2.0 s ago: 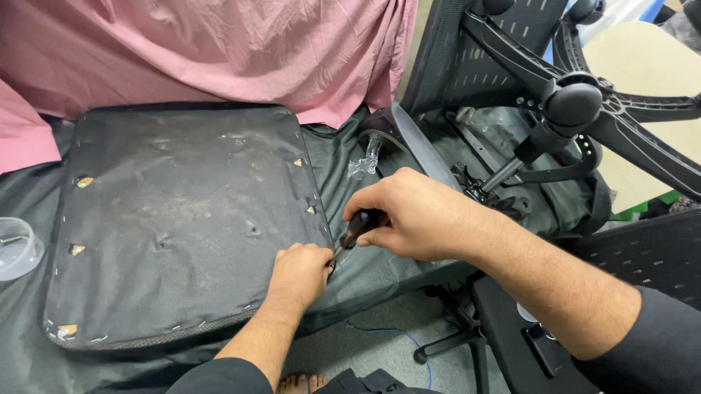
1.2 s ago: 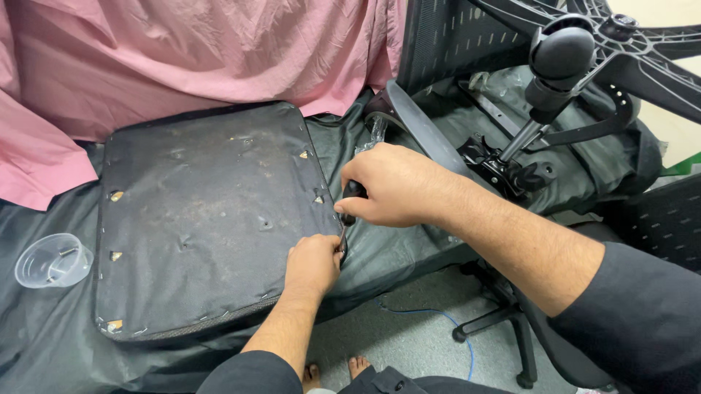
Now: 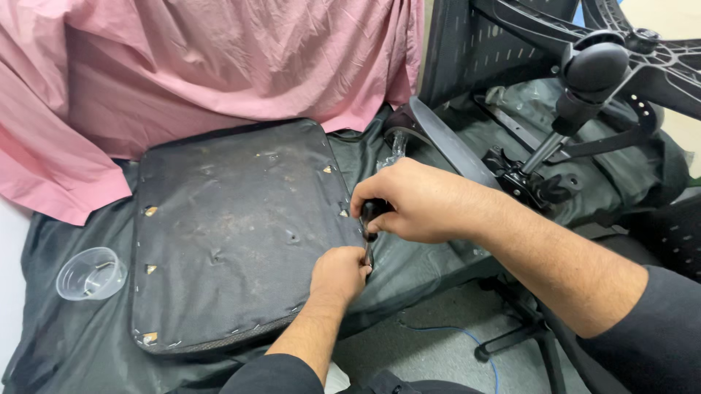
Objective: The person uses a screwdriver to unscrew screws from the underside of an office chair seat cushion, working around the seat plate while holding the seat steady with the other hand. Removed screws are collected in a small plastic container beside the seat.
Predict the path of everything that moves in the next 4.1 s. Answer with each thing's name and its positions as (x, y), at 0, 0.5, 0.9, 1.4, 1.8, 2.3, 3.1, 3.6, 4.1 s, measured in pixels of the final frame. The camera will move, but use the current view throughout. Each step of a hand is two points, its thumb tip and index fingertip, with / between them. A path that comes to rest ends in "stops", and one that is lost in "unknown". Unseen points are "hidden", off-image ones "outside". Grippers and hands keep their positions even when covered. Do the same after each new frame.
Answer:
black-handled screwdriver: (369, 227) (376, 220) (381, 219) (375, 226) (378, 233) (387, 236) (385, 238) (383, 238) (380, 235)
right hand: (373, 233)/(355, 214) (376, 211)/(374, 191) (377, 207)/(380, 186) (370, 238)/(371, 221) (369, 250)/(377, 238) (374, 206)/(385, 219) (373, 216)/(387, 225) (366, 221)/(383, 226) (360, 207)/(374, 217)

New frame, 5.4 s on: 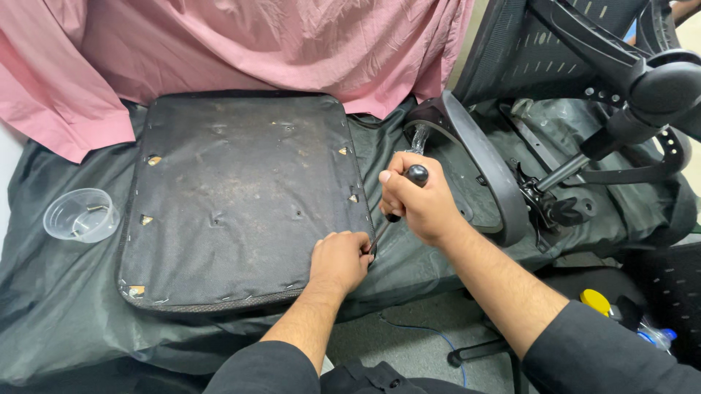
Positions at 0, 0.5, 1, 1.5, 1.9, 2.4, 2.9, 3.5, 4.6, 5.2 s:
black-handled screwdriver: (395, 212) (394, 217) (386, 213) (388, 217) (383, 223) (384, 221) (395, 217) stops
left hand: (370, 258)/(363, 253) (368, 258)/(363, 257) (369, 260)/(363, 258) (369, 260)/(362, 258) (370, 261)/(363, 255) (370, 262)/(364, 258) (370, 263)/(365, 258) (368, 261)/(364, 257) (369, 263)/(363, 259) (356, 251)/(355, 237)
right hand: (384, 175)/(397, 188) (377, 177)/(386, 200) (381, 171)/(368, 198) (385, 169)/(386, 197) (390, 173)/(383, 202) (376, 187)/(378, 210) (398, 170)/(396, 197) (394, 169)/(391, 199) (395, 155)/(394, 177) (403, 160)/(396, 185)

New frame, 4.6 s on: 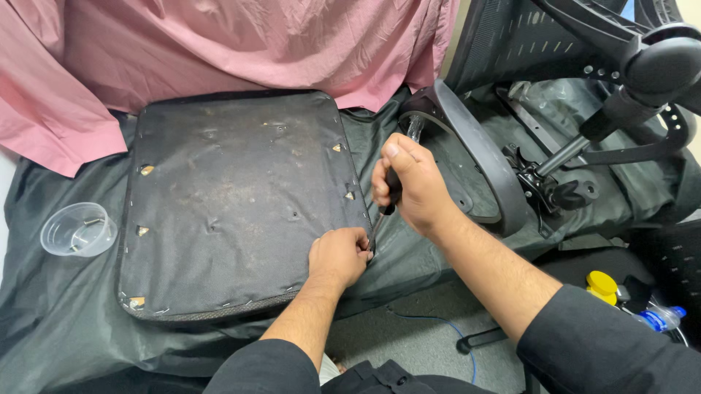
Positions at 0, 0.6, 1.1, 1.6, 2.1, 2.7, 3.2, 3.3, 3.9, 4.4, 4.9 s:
black-handled screwdriver: (388, 206) (389, 204) (381, 203) (386, 211) (411, 219) (396, 218) (387, 219) (383, 214) (382, 198) (386, 198) (374, 201)
left hand: (368, 254)/(362, 251) (354, 243)/(353, 229) (277, 238)/(258, 210) (279, 244)/(259, 214) (278, 250)/(257, 221) (279, 268)/(260, 221) (259, 244)/(235, 213) stops
right hand: (388, 144)/(388, 166) (397, 149)/(391, 175) (390, 160)/(389, 187) (389, 181)/(390, 204) (422, 196)/(416, 217) (409, 189)/(405, 208) (398, 183)/(393, 205) (388, 171)/(386, 197) (387, 154)/(381, 170) (395, 152)/(392, 172) (367, 157)/(367, 175)

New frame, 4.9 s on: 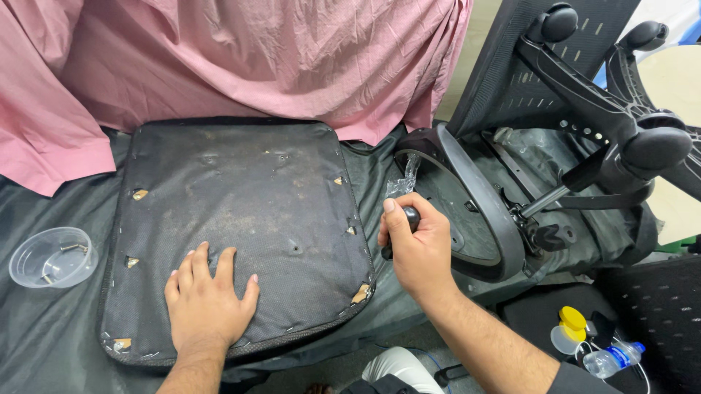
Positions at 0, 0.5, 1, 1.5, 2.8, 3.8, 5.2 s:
black-handled screwdriver: (391, 246) (390, 252) (394, 248) (395, 252) (398, 250) (406, 245) (417, 261)
right hand: (386, 203)/(384, 219) (388, 216)/(391, 234) (407, 197)/(400, 215) (405, 205)/(398, 230) (404, 206)/(402, 228) (412, 201)/(415, 218) (451, 223)/(442, 243)

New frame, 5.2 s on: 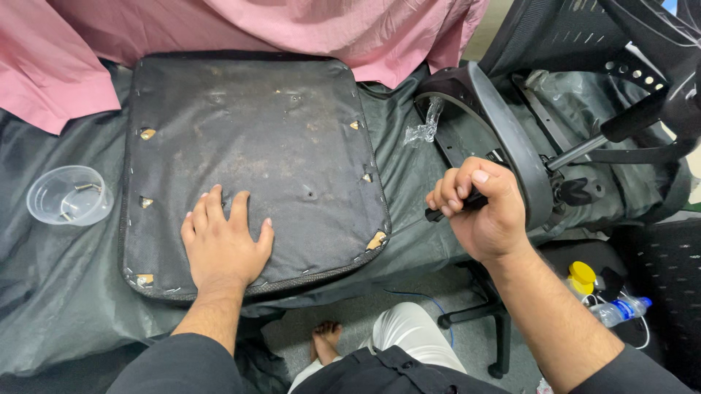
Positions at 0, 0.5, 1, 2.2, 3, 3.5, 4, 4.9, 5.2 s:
black-handled screwdriver: (438, 213) (447, 211) (447, 211) (453, 206) (453, 211) (449, 218) (435, 214) (435, 207) (428, 203)
right hand: (480, 173)/(467, 195) (494, 170)/(481, 190) (493, 172)/(480, 192) (475, 177)/(467, 182) (470, 180)/(464, 190) (460, 187)/(454, 198) (436, 186)/(467, 177) (425, 198)/(448, 193) (410, 193)/(448, 161)

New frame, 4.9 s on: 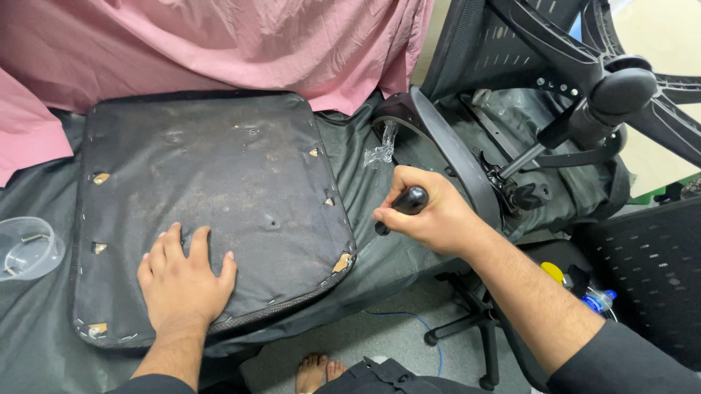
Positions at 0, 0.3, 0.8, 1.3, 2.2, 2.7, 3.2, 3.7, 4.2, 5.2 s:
left hand: (229, 257)/(201, 228) (227, 255)/(199, 226) (227, 257)/(203, 228) (230, 259)/(204, 230) (231, 260)/(205, 229) (229, 259)/(204, 228) (229, 259)/(204, 229) (230, 259)/(204, 229) (228, 258)/(202, 228) (343, 257)/(339, 237)
right hand: (376, 216)/(398, 209) (359, 212)/(393, 179) (384, 193)/(381, 204) (396, 182)/(397, 201) (394, 175)/(392, 192) (383, 187)/(388, 206) (385, 175)/(386, 180) (386, 178)/(380, 187) (385, 186)/(395, 190) (375, 196)/(385, 204)

